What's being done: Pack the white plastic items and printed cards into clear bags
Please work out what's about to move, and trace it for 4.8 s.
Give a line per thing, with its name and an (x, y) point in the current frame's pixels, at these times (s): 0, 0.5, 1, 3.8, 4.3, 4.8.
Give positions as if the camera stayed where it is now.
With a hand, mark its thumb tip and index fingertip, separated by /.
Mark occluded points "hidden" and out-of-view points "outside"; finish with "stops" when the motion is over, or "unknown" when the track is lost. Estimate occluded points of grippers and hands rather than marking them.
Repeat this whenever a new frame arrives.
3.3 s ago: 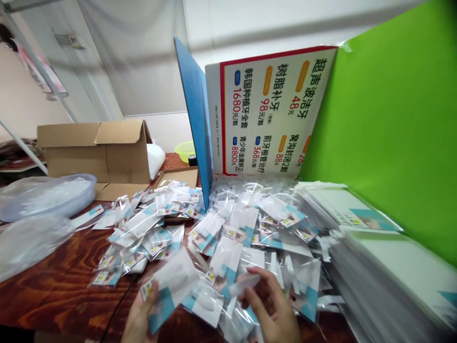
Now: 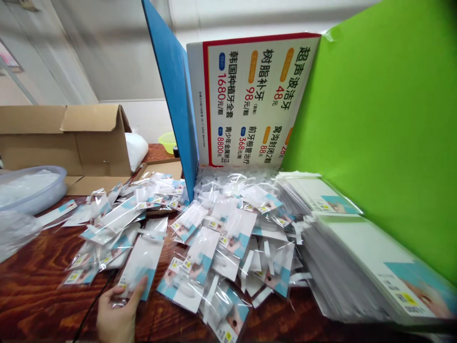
clear bag with printed card: (141, 267) (189, 288) (209, 296) (256, 199) stops
clear bag with printed card: (156, 230) (156, 230) (156, 230) (147, 256) (139, 277) (178, 294)
white plastic item: hidden (234, 269) (224, 290) hidden hidden hidden
left hand: (145, 278)/(125, 288) (180, 299)/(159, 283) (186, 282)/(181, 280) (142, 281)/(146, 269) (138, 273)/(123, 273) (171, 307)/(171, 279)

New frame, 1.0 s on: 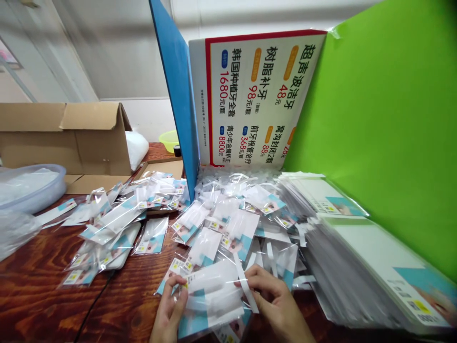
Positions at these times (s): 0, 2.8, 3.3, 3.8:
clear bag with printed card: (211, 297) (258, 199) stops
clear bag with printed card: (152, 235) (147, 256) (139, 278) (179, 298)
left hand: (187, 284)/(182, 281) (142, 282)/(146, 269) (138, 274)/(123, 274) (172, 311)/(171, 281)

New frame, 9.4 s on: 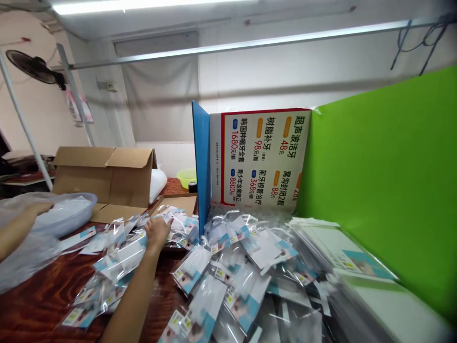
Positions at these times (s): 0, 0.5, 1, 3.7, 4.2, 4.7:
clear bag with printed card: (163, 221) (165, 220) outside hidden hidden hidden
clear bag with printed card: (123, 257) (123, 257) (123, 257) (141, 251) (208, 334) (252, 329)
left hand: (171, 217)/(164, 219) (172, 213)/(169, 213) (190, 308)/(185, 306) (132, 266)/(133, 247) (162, 317)/(219, 304) (248, 340)/(249, 326)

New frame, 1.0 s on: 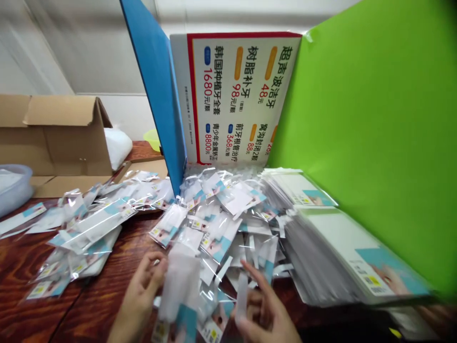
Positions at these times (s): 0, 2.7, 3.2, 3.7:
clear bag with printed card: (100, 226) (115, 220) (188, 271) (226, 258)
white plastic item: hidden hidden (204, 299) (250, 296)
left hand: (166, 260)/(163, 258) (100, 235)/(97, 218) (128, 279)/(188, 256) (220, 272)/(222, 260)

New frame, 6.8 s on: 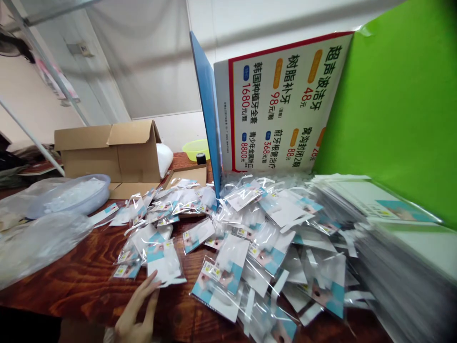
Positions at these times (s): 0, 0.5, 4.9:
clear bag with printed card: (164, 262) (180, 309) hidden
left hand: (157, 294)/(159, 283) outside (200, 255)/(195, 230)

